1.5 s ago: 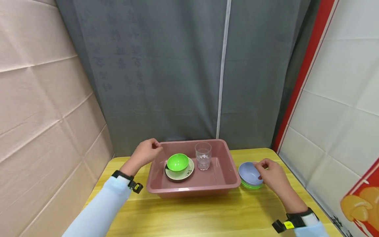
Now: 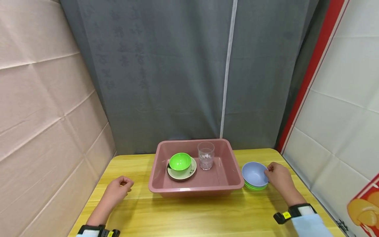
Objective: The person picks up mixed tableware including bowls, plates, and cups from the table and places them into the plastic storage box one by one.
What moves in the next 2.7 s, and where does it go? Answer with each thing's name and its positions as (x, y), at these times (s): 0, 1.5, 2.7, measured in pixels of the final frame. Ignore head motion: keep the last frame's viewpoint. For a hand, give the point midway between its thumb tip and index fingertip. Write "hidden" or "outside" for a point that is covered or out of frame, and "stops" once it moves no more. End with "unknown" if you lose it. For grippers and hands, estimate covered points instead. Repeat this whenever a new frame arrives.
blue plastic bowl: (255, 174) (262, 169) hidden
right hand: (269, 173) (276, 167) unknown

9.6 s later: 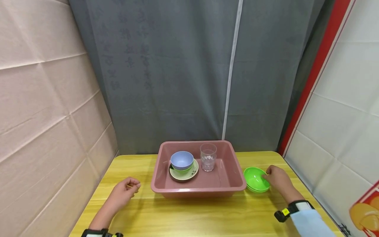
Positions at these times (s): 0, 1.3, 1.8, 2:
green plastic bowl: (256, 178) (260, 174) (259, 167) hidden
right hand: (267, 177) (273, 174) (272, 166) unknown

